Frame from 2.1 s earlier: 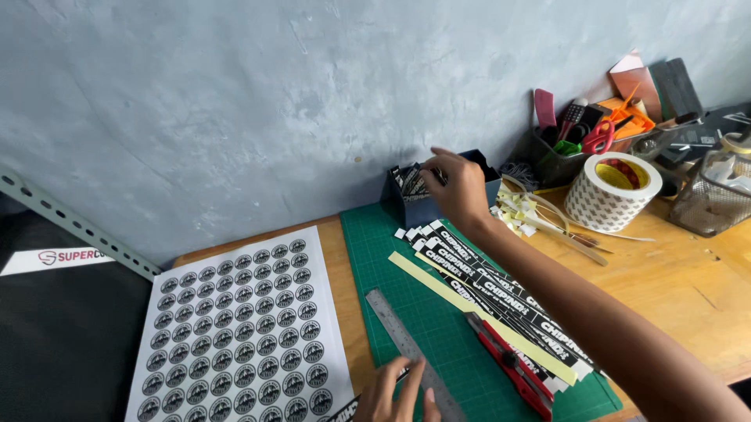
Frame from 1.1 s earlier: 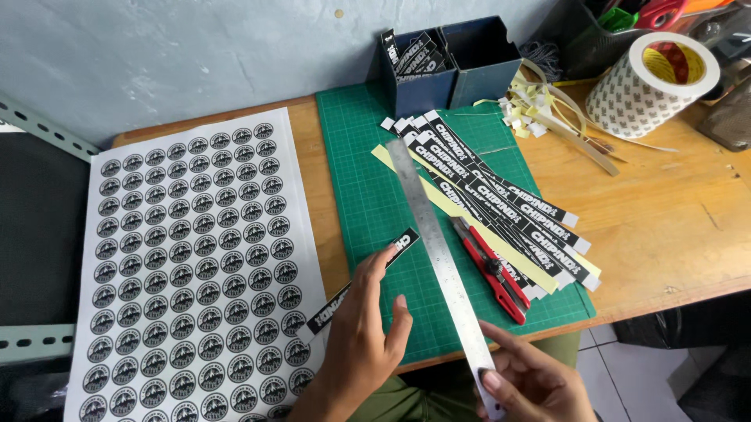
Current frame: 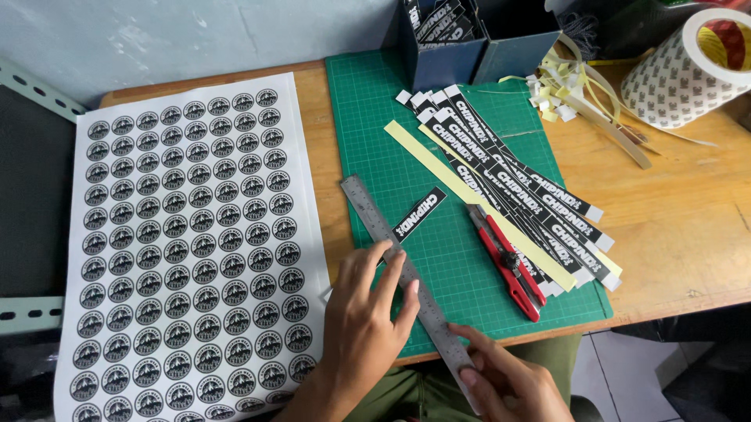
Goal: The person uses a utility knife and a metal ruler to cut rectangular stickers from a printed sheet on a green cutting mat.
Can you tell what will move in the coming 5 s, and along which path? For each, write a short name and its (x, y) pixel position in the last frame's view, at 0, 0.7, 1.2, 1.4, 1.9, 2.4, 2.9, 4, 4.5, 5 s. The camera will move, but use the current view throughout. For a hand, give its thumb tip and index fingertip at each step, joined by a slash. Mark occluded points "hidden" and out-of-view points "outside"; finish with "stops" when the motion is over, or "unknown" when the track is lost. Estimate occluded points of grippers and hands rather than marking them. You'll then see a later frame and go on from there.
metal ruler: (415, 293) (410, 291) (409, 285) stops
red utility knife: (507, 260) (500, 248) (433, 214) (437, 204) (435, 204) (437, 208) stops
short black printed sticker strip: (373, 251) (337, 269) (334, 265) (334, 264) (336, 259) hidden hidden (338, 264) stops
black rectangular CHIPINDO sticker: (419, 213) (421, 220) (407, 227) (409, 224) (409, 222) (411, 224) (412, 227) (414, 233) stops
left hand: (413, 277)/(402, 256) (405, 275)/(396, 254) (411, 270)/(392, 248) (413, 271)/(393, 245) (418, 268)/(392, 235) (422, 268)/(390, 235) (418, 266)/(394, 243) stops
right hand: (467, 372)/(453, 330) (493, 271)/(514, 220) (409, 223)/(430, 207) (416, 218)/(436, 211) stops

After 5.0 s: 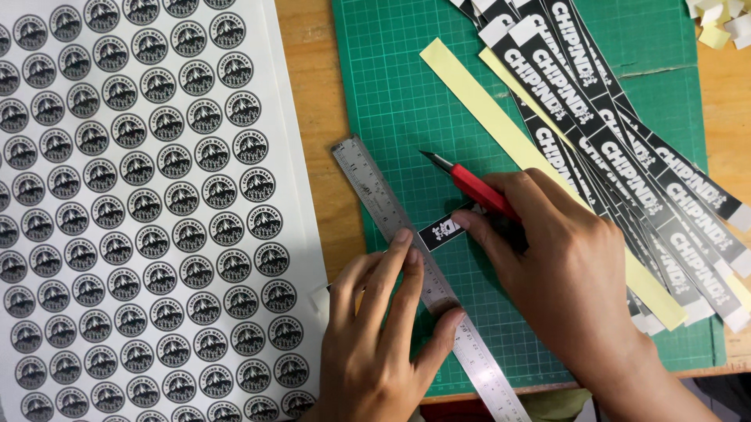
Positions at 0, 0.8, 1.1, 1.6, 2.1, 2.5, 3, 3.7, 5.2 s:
metal ruler: (439, 300) (441, 305) (434, 299) (427, 310) (427, 307) (432, 319) (455, 337) stops
red utility knife: (493, 199) (538, 221) (466, 269) (449, 264) (446, 276) (463, 294) (534, 186) (555, 188) (525, 177)
short black printed sticker strip: (334, 290) (364, 278) (362, 277) (327, 294) (329, 288) (328, 295) hidden hidden (333, 263)
black rectangular CHIPINDO sticker: (448, 229) (472, 208) (472, 208) (472, 208) (472, 208) (472, 208) (472, 208) (475, 220) hidden
left hand: (461, 307)/(421, 261) (460, 305)/(419, 260) (448, 308)/(417, 259) (447, 317)/(411, 257) (419, 313)/(415, 270) (418, 317)/(413, 260) (464, 339)/(429, 280) (473, 331)/(440, 279) (454, 297)/(437, 238)
right hand: (458, 214)/(487, 196) (509, 252)/(537, 161) (463, 319)/(460, 236) (455, 311)/(443, 238) (448, 320)/(438, 248) (460, 343)/(456, 275) (532, 212)/(511, 155) (504, 259)/(514, 237) (508, 189)/(516, 123)

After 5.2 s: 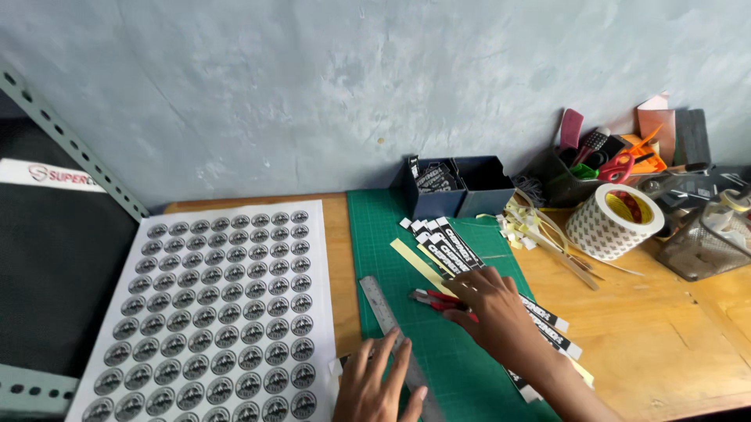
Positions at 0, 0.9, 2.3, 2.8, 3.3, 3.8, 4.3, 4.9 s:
metal ruler: (408, 366) (408, 366) (445, 356) (430, 376) (434, 370) (435, 368) (432, 358) (433, 355)
red utility knife: (448, 304) (477, 378) (492, 391) (462, 414) (464, 416) outside (469, 418) (467, 410)
short black printed sticker strip: (346, 362) (385, 347) (408, 347) (399, 351) (388, 357) stops
left hand: (423, 388)/(409, 342) (415, 382)/(409, 343) (388, 393)/(418, 352) (380, 396)/(414, 352) (418, 390)/(425, 342) (435, 390)/(424, 346) (438, 384)/(422, 346) (440, 379)/(423, 342)
right hand: (445, 316)/(442, 282) (464, 383)/(468, 363) (468, 384)/(471, 388) (441, 419)/(441, 376) outside/(444, 371) outside/(445, 376) (459, 421)/(445, 375) (458, 413)/(445, 372)

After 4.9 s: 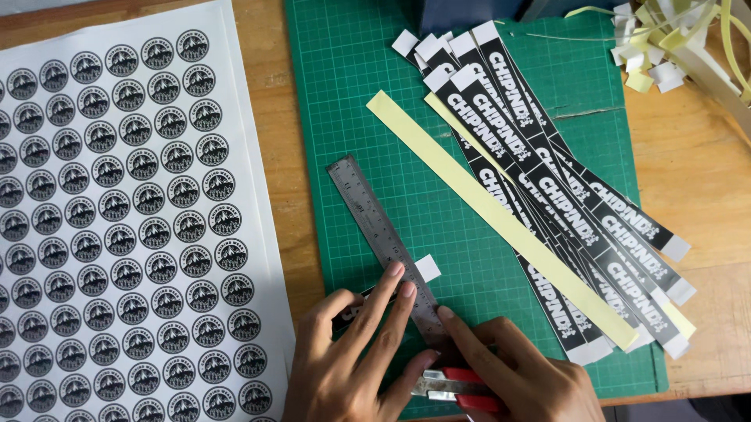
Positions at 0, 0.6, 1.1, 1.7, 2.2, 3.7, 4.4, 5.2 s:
metal ruler: (425, 309) (425, 311) (422, 312) (409, 317) (406, 325) (414, 339) (396, 291) (409, 309)
red utility knife: (469, 390) (472, 391) (483, 383) (459, 289) (450, 290) (487, 260) (500, 307) (500, 307)
short black printed sticker strip: (354, 309) (353, 310) (356, 308) (361, 296) (362, 298) (356, 309) (328, 250) (347, 237)
small white paper tab: (427, 268) (427, 268) (427, 268) (427, 268) (427, 268) (426, 273) (402, 208) (412, 246)
left hand: (431, 348)/(409, 287) (435, 349)/(409, 290) (430, 349)/(409, 286) (428, 359)/(410, 295) (411, 356)/(407, 294) (407, 360)/(410, 313) (411, 330)/(386, 258) outside
right hand: (456, 382)/(446, 313) (459, 384)/(446, 313) (460, 396)/(454, 314) (453, 321)/(447, 268) (440, 329)/(439, 275) (445, 284)/(427, 250) (406, 189)/(414, 183) (291, 321)/(280, 309)

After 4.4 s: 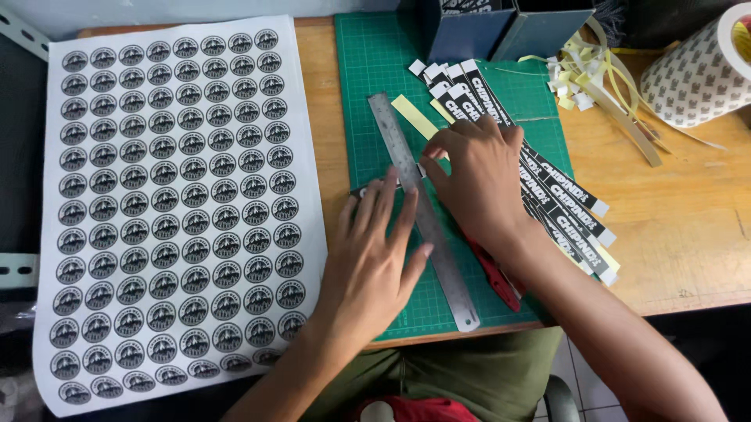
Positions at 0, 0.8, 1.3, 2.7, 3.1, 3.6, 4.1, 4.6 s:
metal ruler: (422, 211) (435, 212) (435, 212) (422, 191) (422, 197) (422, 197) (422, 198) (428, 203)
short black printed sticker strip: (373, 189) (383, 186) (400, 178) (417, 150) (416, 153) (414, 154) (413, 152) (403, 159)
small white paper tab: (421, 170) (439, 168) (439, 168) (421, 135) (417, 134) (472, 98) (530, 59) hidden
left hand: (430, 245)/(415, 191) (422, 326)/(403, 287) (393, 166)/(404, 140) (393, 165)/(410, 145) (389, 171)/(405, 165) (387, 172)/(405, 164) (396, 160)/(409, 142) (387, 157)/(411, 134)
right hand: (421, 162)/(427, 158) (340, 245)/(332, 236) (441, 165)/(439, 145) (430, 145)/(424, 124) (424, 146)/(418, 115) (438, 127)/(425, 110) (548, 63)/(544, 48) (567, 62)/(561, 44)

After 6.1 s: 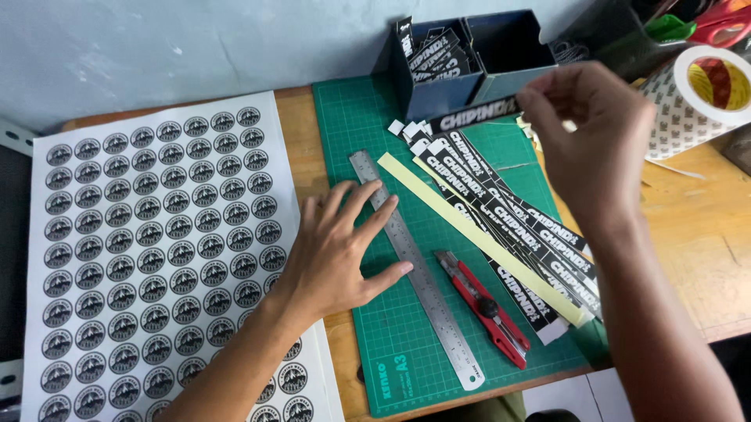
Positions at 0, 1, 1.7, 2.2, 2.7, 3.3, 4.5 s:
metal ruler: (415, 267) (415, 267) (415, 267) (415, 267) (415, 267) (435, 252) (400, 249)
red utility knife: (485, 307) (485, 307) (485, 307) (485, 307) (454, 232) (443, 224) (419, 221)
long black printed sticker strip: (499, 197) (492, 203) (472, 166) (346, 227) (295, 260) (270, 261) (273, 241)
left hand: (410, 266)/(394, 201) (411, 263)/(390, 205) (382, 226)/(390, 199) (348, 199)/(350, 186) (335, 224)/(338, 228) (315, 230)/(318, 218) (323, 226)/(347, 203)
right hand: (521, 90)/(529, 89) (482, 201)/(483, 172) (468, 141)/(482, 128) (405, 229)/(423, 205) (432, 243)/(438, 230) (429, 242)/(452, 222) (391, 243)/(434, 235)

